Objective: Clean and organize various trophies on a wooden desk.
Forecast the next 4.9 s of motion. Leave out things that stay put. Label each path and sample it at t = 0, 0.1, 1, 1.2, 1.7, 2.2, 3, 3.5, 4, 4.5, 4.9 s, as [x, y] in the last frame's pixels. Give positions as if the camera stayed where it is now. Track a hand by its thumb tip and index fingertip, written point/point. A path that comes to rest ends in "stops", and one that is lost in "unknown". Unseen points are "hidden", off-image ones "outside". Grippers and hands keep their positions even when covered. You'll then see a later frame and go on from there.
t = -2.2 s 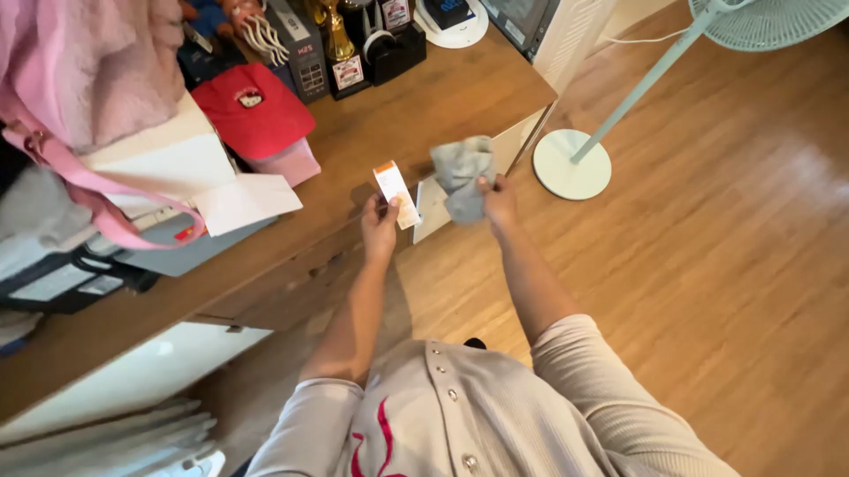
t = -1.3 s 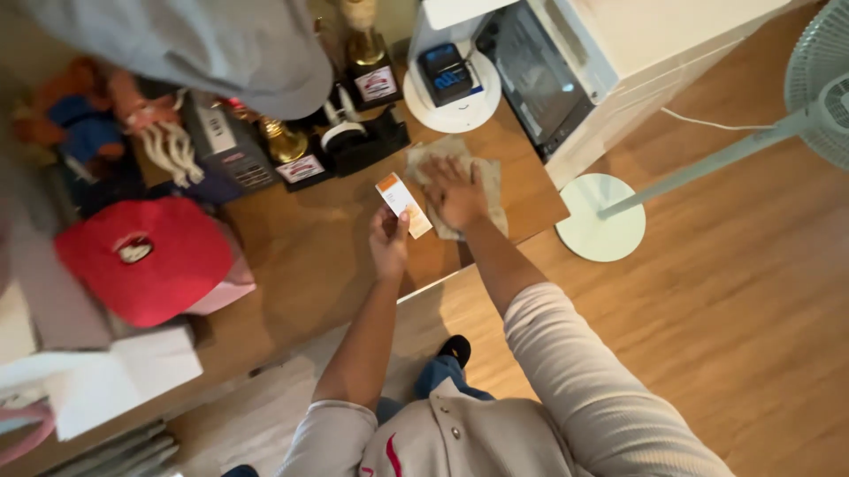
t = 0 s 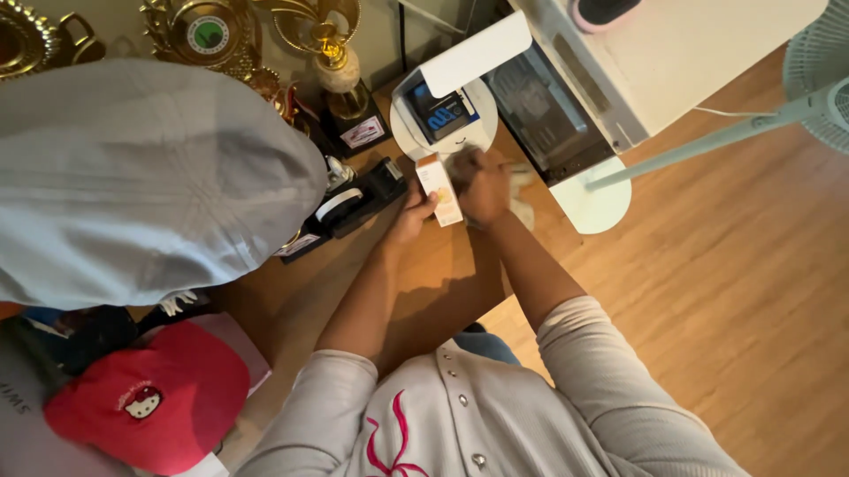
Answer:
small white and orange box: [439, 189] [437, 190] [441, 181] [441, 182] [443, 188] [546, 189] [642, 122] stops
gray cleaning cloth: [491, 189] [489, 193] [505, 148] [501, 157] [509, 206] [513, 279] [513, 279] [422, 269] [394, 289] [434, 209] [412, 223]
black tape dispenser: [361, 199] [361, 199] [361, 199] [361, 199] [361, 199] [361, 199] [361, 199] [361, 199] [321, 224] [344, 196] [348, 218]
left hand: [436, 191]/[434, 170] [433, 191]/[431, 169] [438, 184]/[433, 165] [438, 184]/[432, 165] [436, 184]/[431, 162] [492, 175]/[499, 150] [453, 197]/[448, 173] [349, 270]/[336, 261] [310, 254]/[273, 237] [346, 227]/[305, 201] [365, 250]/[332, 231]
right hand: [452, 183]/[453, 166] [453, 191]/[448, 177] [493, 140]/[493, 114] [484, 143]/[485, 120] [471, 208]/[467, 200] [532, 210]/[558, 165] [505, 205]/[507, 190] [385, 307]/[374, 249] [370, 300]/[360, 284] [449, 185]/[444, 181] [398, 187]/[400, 159]

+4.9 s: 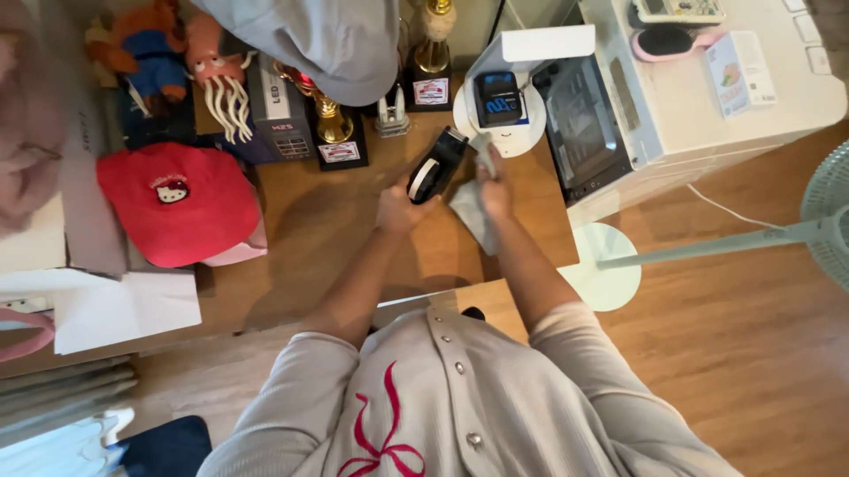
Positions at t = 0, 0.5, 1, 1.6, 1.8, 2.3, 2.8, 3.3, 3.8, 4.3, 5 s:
gray cleaning cloth: [478, 201] [468, 225] [469, 201] [466, 203] [496, 238] [470, 226] [468, 191] [469, 220] [454, 219] [467, 205] [491, 224]
black tape dispenser: [436, 166] [445, 168] [452, 176] [452, 178] [456, 186] [439, 185] [436, 181] [436, 181] [434, 176] [427, 172] [432, 187]
left hand: [439, 197]/[417, 173] [438, 202]/[426, 168] [443, 210]/[431, 172] [441, 210]/[424, 179] [434, 209]/[430, 174] [426, 176]/[413, 163] [443, 232]/[408, 170] [440, 230]/[411, 169] [424, 216]/[408, 177] [423, 210]/[407, 182] [405, 226]/[407, 179]
right hand: [480, 165]/[491, 143] [468, 202]/[469, 189] [467, 201]/[458, 170] [470, 201]/[461, 171] [506, 215]/[493, 197] [468, 223]/[456, 196] [468, 185]/[453, 142] [454, 226]/[441, 197] [462, 190]/[471, 166] [469, 190]/[471, 165] [501, 200]/[504, 184]

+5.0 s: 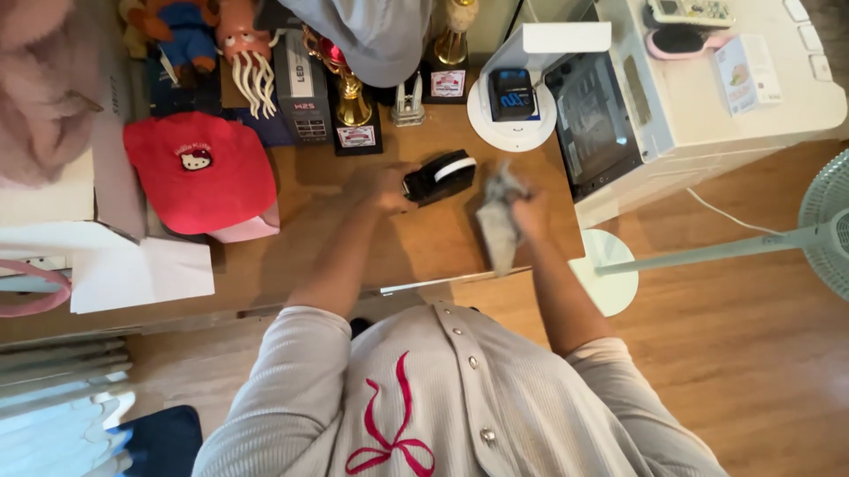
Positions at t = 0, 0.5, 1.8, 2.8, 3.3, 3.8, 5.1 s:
gray cleaning cloth: [499, 215] [483, 177] [503, 215] [516, 200] stops
black tape dispenser: [439, 178] [454, 205] [435, 187] [529, 157] [548, 159] [554, 157] [593, 160]
silver stapler: [407, 102] [407, 102] [407, 102] [407, 102] [407, 102] [407, 102] [444, 103]
left hand: [414, 213]/[418, 167] [418, 197]/[434, 148] [418, 162]/[401, 170] [509, 195]/[491, 204] [528, 196]/[539, 185] [540, 188]/[539, 154] [420, 175]/[418, 148]
right hand: [509, 191]/[512, 177] [452, 192]/[440, 186] [495, 187]/[487, 195] [520, 172]/[538, 156] [537, 194]/[573, 154] [555, 192]/[593, 166] [453, 97]/[456, 91]

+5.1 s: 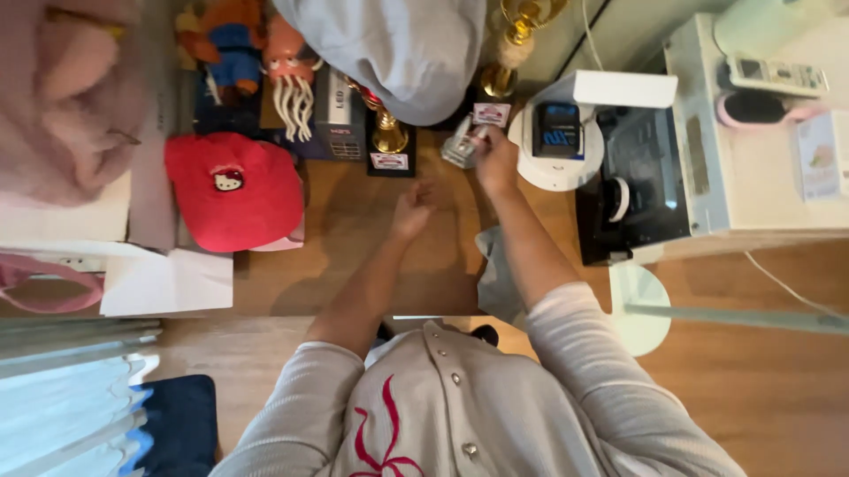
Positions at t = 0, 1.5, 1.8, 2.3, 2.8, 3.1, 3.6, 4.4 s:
gray cleaning cloth: [499, 274] [499, 274] [499, 274] [499, 274] [462, 240] [397, 256] [399, 266] [389, 223]
silver stapler: [463, 143] [584, 197] stops
gold trophy with red emblem: [511, 50] [547, 50] [540, 92] [474, 157] [398, 204] [393, 209] [376, 215] [366, 207]
left hand: [433, 207]/[435, 179] [450, 200]/[451, 187] [467, 173]/[470, 146] [472, 196]/[448, 157] [415, 238]/[402, 187] [408, 224]/[404, 191] [403, 217]/[385, 199] [390, 197]/[387, 165]
right hand: [473, 137]/[477, 131] [495, 105]/[531, 78] [498, 133]/[529, 106] [480, 208]/[492, 184] [470, 192]/[486, 164] [419, 188]/[416, 164] [422, 205]/[420, 189] [388, 214]/[420, 176]

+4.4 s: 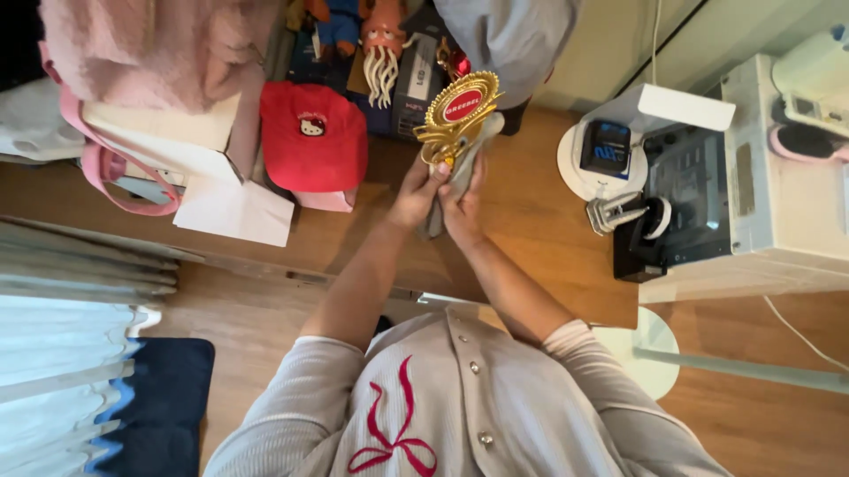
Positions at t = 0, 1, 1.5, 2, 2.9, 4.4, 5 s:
gray cleaning cloth: [462, 170] [468, 193] [476, 207] [451, 210] [466, 191] [475, 201] [488, 213]
gold trophy with red emblem: [446, 150] [440, 150] [433, 152] [439, 154] [427, 151] stops
left hand: [447, 165]/[447, 138] [462, 177]/[437, 140] [451, 187]/[421, 148] [444, 173]/[435, 142] [447, 174]/[423, 142] [443, 194]/[434, 163] [435, 197]/[418, 152]
right hand: [445, 178]/[480, 147] [482, 173]/[480, 162] [497, 185]/[490, 191] [457, 212]/[460, 196] [469, 186]/[467, 185] [457, 208]/[456, 179] [487, 199]/[494, 175]

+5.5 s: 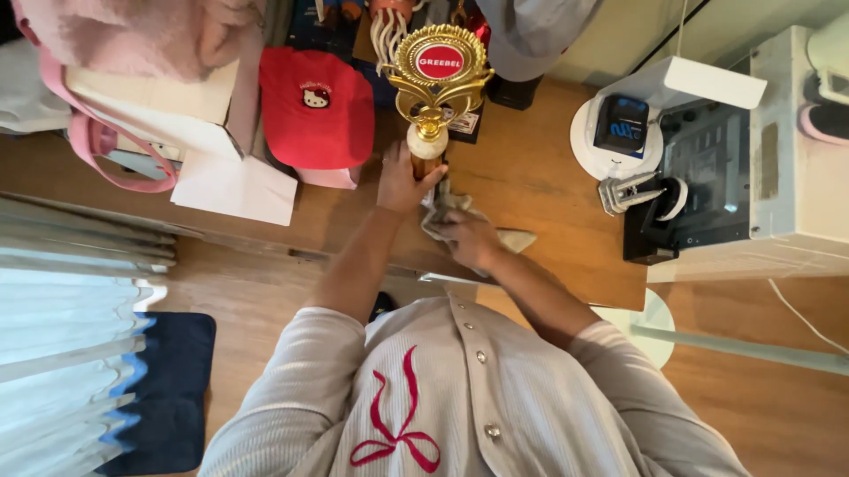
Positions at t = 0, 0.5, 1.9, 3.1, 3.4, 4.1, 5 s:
gray cleaning cloth: [462, 225] [476, 205] [472, 199] [523, 180] [523, 180] [509, 213] [555, 193]
gold trophy with red emblem: [428, 129] [436, 130] [434, 126] [404, 101] stops
gold trophy with green emblem: hidden hidden hidden [573, 33] [577, 33] [536, 122] [516, 158]
left hand: [445, 171]/[415, 136] [443, 187]/[420, 142] [445, 175]/[402, 139] [503, 157]/[499, 149] [494, 162]/[494, 155] [541, 153]/[525, 126] [504, 187]/[502, 155]
right hand: [451, 237]/[437, 227] [455, 189]/[453, 180] [454, 194]/[457, 178] [535, 82]/[576, 47] [527, 67]/[565, 34] [494, 206]/[538, 184] [575, 164]/[591, 147]

